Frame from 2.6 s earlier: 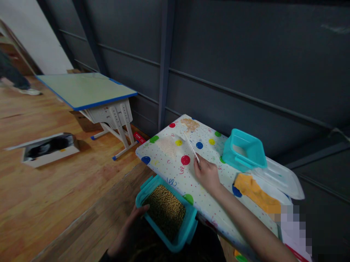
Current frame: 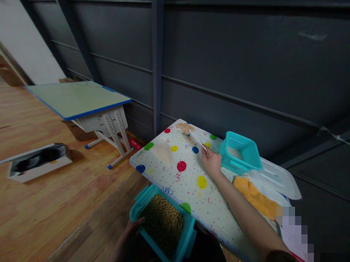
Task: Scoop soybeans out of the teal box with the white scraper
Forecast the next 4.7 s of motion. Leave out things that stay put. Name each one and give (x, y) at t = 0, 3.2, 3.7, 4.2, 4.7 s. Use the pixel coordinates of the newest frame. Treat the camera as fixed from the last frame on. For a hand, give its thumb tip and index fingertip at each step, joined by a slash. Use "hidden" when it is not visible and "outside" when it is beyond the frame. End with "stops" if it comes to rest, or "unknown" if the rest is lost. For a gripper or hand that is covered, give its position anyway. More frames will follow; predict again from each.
white slotted scraper: (197, 142) (206, 166) (194, 205) (203, 159) (202, 175)
right hand: (202, 148)/(200, 146) (214, 176)/(212, 173) (205, 214)/(197, 208) (209, 166)/(207, 164) (209, 181)/(205, 179)

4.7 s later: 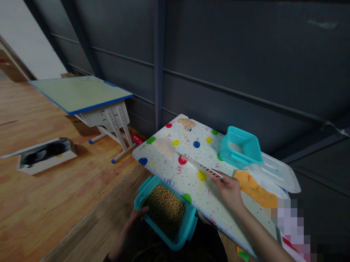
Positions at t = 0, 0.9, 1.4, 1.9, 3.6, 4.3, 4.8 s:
white slotted scraper: (203, 168) (192, 154) (198, 145) (184, 142) (198, 141) (195, 150) (202, 162)
right hand: (209, 173)/(206, 172) (198, 158)/(197, 161) (204, 150)/(203, 155) (195, 146)/(188, 144) (204, 143)/(204, 146) (203, 153)/(203, 157) (208, 168)/(207, 167)

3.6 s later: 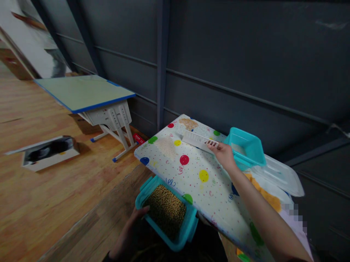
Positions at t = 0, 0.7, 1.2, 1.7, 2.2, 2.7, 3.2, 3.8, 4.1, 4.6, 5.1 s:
white slotted scraper: (200, 142) (197, 150) (203, 162) (203, 194) (196, 158) (196, 161) (205, 153) (201, 154) (207, 166) (207, 187) (210, 156)
right hand: (206, 144)/(206, 147) (204, 153)/(205, 157) (210, 168)/(208, 168) (211, 200)/(207, 198) (204, 166)/(202, 168) (203, 167)/(202, 169) (210, 158)/(210, 160) (209, 159)/(208, 159) (212, 168)/(211, 167) (213, 196)/(212, 196) (217, 163)/(216, 171)

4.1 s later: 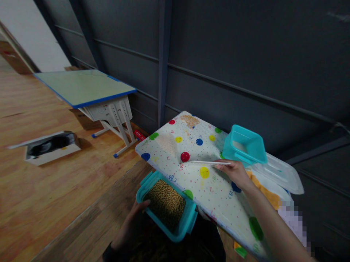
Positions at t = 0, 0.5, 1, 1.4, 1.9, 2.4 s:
white slotted scraper: (208, 163) (207, 184) (212, 153) (207, 147) (206, 140) (194, 131)
right hand: (213, 165)/(212, 164) (214, 192)/(212, 192) (218, 160)/(217, 168) (214, 153)/(214, 157) (212, 145)/(211, 151) (199, 134)/(202, 141)

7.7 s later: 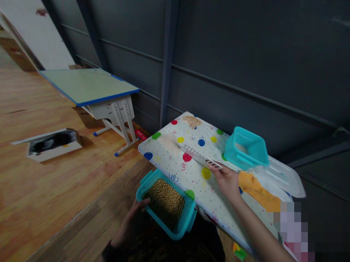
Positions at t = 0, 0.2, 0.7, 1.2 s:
white slotted scraper: (201, 158) (201, 159) (202, 162) (202, 172)
right hand: (209, 163)/(207, 163) (208, 163)/(206, 164) (209, 167)/(208, 168) (210, 178)/(208, 177)

